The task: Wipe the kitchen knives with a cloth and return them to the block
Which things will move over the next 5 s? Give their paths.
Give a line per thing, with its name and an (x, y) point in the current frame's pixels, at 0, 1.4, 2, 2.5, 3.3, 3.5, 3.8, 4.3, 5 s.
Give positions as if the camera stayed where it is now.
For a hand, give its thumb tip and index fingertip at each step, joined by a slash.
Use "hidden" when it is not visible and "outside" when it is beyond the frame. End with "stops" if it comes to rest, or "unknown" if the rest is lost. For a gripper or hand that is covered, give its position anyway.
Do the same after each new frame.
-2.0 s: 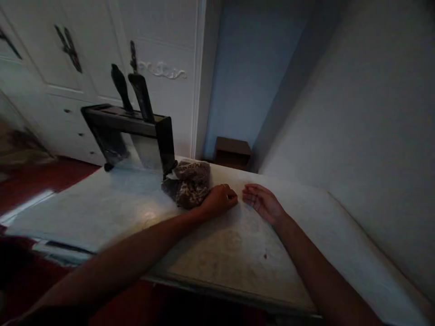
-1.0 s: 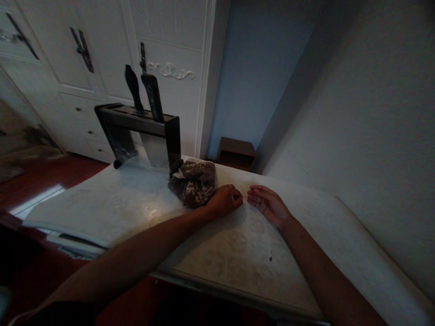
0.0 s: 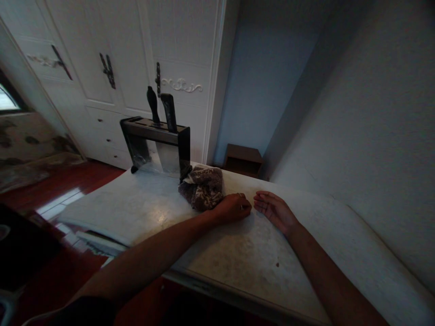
brown patterned cloth: (203, 188) (203, 188) (203, 188) (211, 188) (236, 209) (239, 211) (252, 219) (252, 214) (253, 218)
left hand: (249, 209)/(252, 212) (248, 213)/(248, 213) (250, 216)/(250, 213) (221, 185)/(211, 172) (245, 200)/(238, 189) (243, 198)/(241, 192) (256, 221)/(258, 201) (224, 193)/(230, 191) (170, 121)/(159, 105)
right hand: (259, 196)/(259, 194) (259, 199)/(259, 194) (260, 200)/(259, 195) (259, 198)/(258, 194) (257, 198)/(255, 194) (256, 199)/(250, 195) (260, 199)/(250, 198) stops

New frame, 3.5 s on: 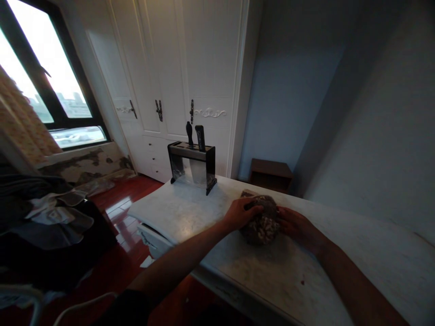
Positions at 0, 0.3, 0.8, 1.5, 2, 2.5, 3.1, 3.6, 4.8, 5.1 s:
brown patterned cloth: (260, 222) (274, 230) (274, 227) (276, 230) (275, 229) (275, 229) (274, 229) (272, 228) (278, 230) (280, 233)
black-handled steel cleaver: (200, 165) (200, 165) (200, 165) (200, 165) (197, 163) (198, 158) (195, 120) (238, 116) (276, 197) (284, 199)
left hand: (262, 207)/(261, 203) (274, 229)/(277, 212) (243, 201)/(249, 200) (200, 143)/(193, 132) (206, 140)/(201, 140) (205, 128)/(200, 129) (207, 88)/(201, 88) (244, 81)/(235, 75) (259, 221)/(265, 201) (257, 216)/(267, 201)
right hand: (277, 211)/(272, 207) (281, 210)/(272, 210) (281, 212)/(274, 212) (281, 208)/(275, 211) (281, 208)/(275, 210) (281, 208)/(274, 210) (281, 207)/(273, 209) (281, 208)/(274, 209) (290, 201)/(283, 204) (290, 203)/(289, 202)

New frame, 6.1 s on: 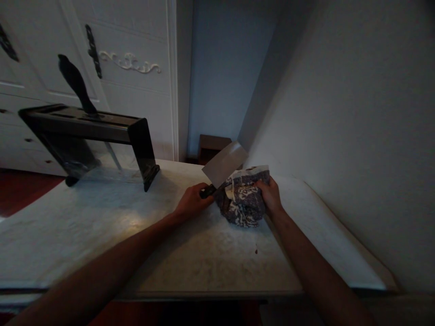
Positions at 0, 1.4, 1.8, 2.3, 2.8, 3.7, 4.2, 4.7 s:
brown patterned cloth: (242, 197) (240, 193) (242, 193) (237, 177) (244, 179) (249, 197) (252, 200) hidden
black-handled steel cleaver: (222, 168) (227, 178) (226, 176) (221, 171) (222, 180) (230, 183) (233, 183) (230, 179)
left hand: (212, 196)/(212, 194) (213, 202)/(213, 201) (213, 202)/(213, 202) (212, 200)/(213, 199) (216, 203)/(215, 200) (213, 205)/(214, 204) stops
right hand: (255, 183)/(256, 178) (241, 183)/(239, 164) (248, 183)/(241, 170) (228, 195)/(214, 183) (231, 190)/(224, 171) (252, 181)/(255, 166) (261, 182)/(259, 173) unknown

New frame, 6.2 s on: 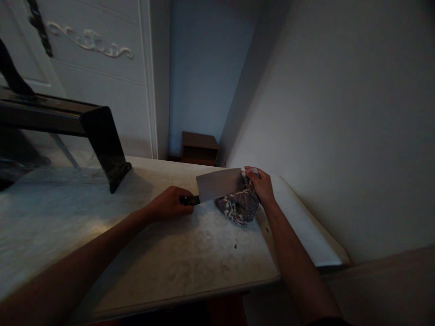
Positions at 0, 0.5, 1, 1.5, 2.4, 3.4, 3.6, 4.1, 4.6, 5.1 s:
brown patterned cloth: (239, 203) (232, 203) (229, 198) (219, 210) hidden (215, 215) (215, 216) (216, 216) (225, 200) (243, 183)
black-handled steel cleaver: (215, 187) (207, 174) (213, 176) (211, 179) (208, 170) (220, 169) (221, 170) (217, 172) (207, 171) (213, 178)
left hand: (190, 207)/(190, 210) (190, 199)/(190, 200) (196, 205)/(194, 204) (199, 207)/(195, 204) (197, 199)/(196, 198) (199, 204)/(197, 196) (199, 204)/(198, 198) (198, 204)/(198, 199) (192, 200)/(192, 201) (193, 204)/(194, 202)
right hand: (247, 170)/(244, 169) (243, 173)/(240, 176) (255, 168)/(251, 173) (213, 195)/(208, 174) unknown

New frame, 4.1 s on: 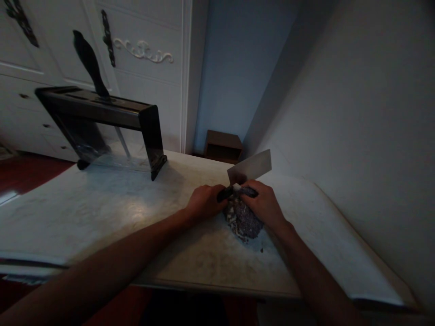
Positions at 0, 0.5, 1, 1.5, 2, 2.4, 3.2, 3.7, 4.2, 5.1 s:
brown patterned cloth: (243, 215) (252, 200) (275, 185) (270, 186) (282, 191) (296, 194) (301, 201) (296, 200) (285, 196) (255, 203)
black-handled steel cleaver: (246, 170) (236, 168) (242, 176) (231, 187) (237, 184) (243, 186) (245, 187) (246, 182) (239, 174) (243, 163)
left hand: (225, 200)/(224, 195) (219, 195)/(219, 196) (220, 199)/(220, 198) (223, 204)/(224, 200) (224, 205)/(222, 204) (223, 206)/(221, 207) (222, 206)/(220, 208) (223, 204)/(226, 200) (223, 198)/(223, 198) (230, 199)/(229, 187)
right hand: (241, 192)/(240, 192) (269, 173)/(269, 173) (292, 169)/(293, 169) (235, 190)/(226, 179) (246, 179)/(242, 165) (262, 175)/(259, 168) (274, 176)/(275, 182) (276, 178)/(276, 180) (271, 180)/(269, 180) (250, 179)/(248, 180)

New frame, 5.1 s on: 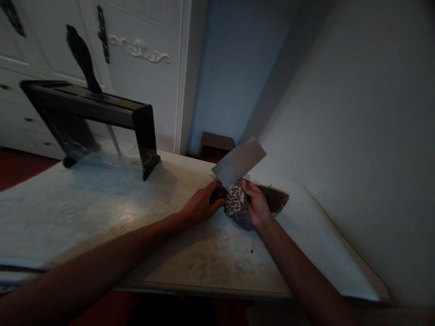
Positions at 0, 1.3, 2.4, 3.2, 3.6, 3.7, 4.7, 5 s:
brown patterned cloth: (246, 205) (254, 202) (271, 199) (270, 203) (267, 199) (265, 199) (268, 201) (281, 204)
black-handled steel cleaver: (236, 166) (238, 174) (234, 185) (230, 183) (219, 167) (221, 170) (227, 186) (230, 186)
left hand: (222, 200)/(222, 189) (209, 201)/(212, 196) (198, 202)/(200, 202) (197, 202)/(199, 200) (198, 195)/(199, 194) (199, 196)/(200, 195) (207, 207)/(208, 203) (205, 208)/(206, 204)
right hand: (242, 181)/(240, 182) (252, 178)/(252, 177) (272, 175)/(271, 174) (258, 181)/(257, 180) (262, 176)/(261, 179) (266, 175)/(265, 177) (242, 185)/(234, 170) (260, 174)/(258, 167)

